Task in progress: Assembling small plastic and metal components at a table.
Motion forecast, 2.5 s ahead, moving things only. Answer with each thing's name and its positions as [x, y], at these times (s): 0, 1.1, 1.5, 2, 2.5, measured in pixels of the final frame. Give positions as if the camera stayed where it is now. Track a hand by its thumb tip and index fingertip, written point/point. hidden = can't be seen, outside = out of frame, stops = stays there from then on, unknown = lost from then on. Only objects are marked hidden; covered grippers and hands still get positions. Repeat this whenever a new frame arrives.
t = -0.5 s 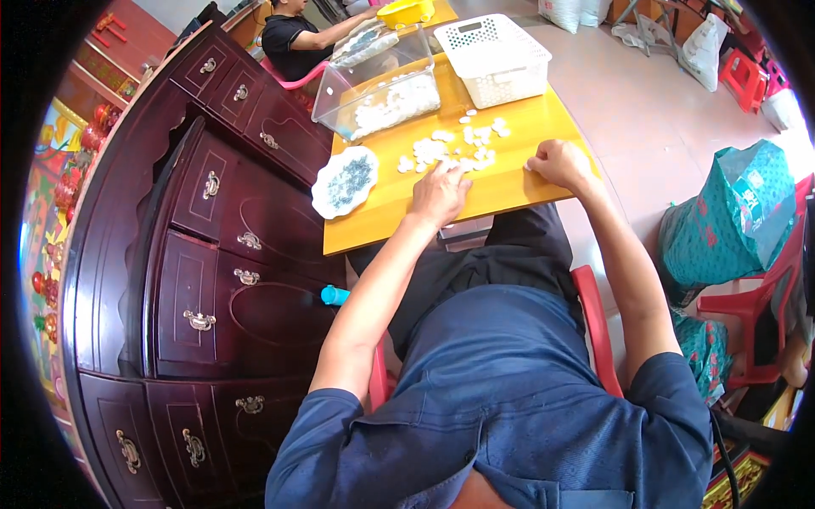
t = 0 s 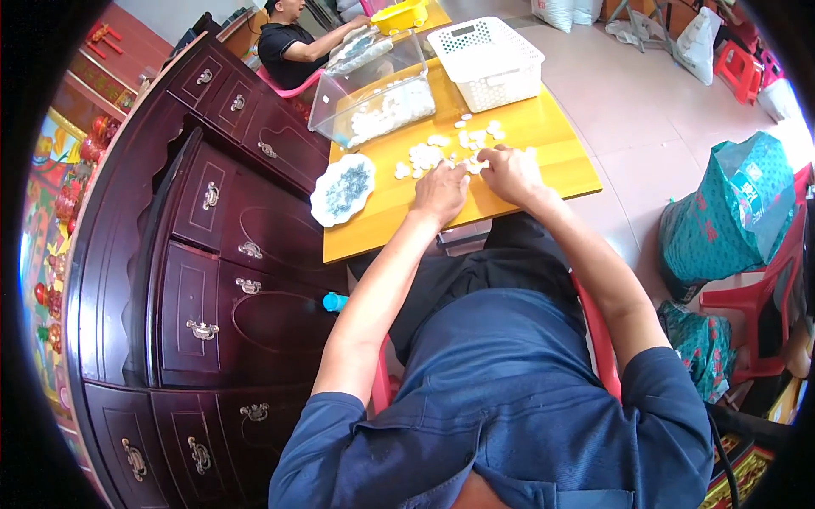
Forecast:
small white plastic cap: [481, 165] [466, 178] [467, 181] hidden hidden
right hand: [484, 169]/[486, 162] [471, 174]/[477, 174] [473, 178]/[479, 177] stops

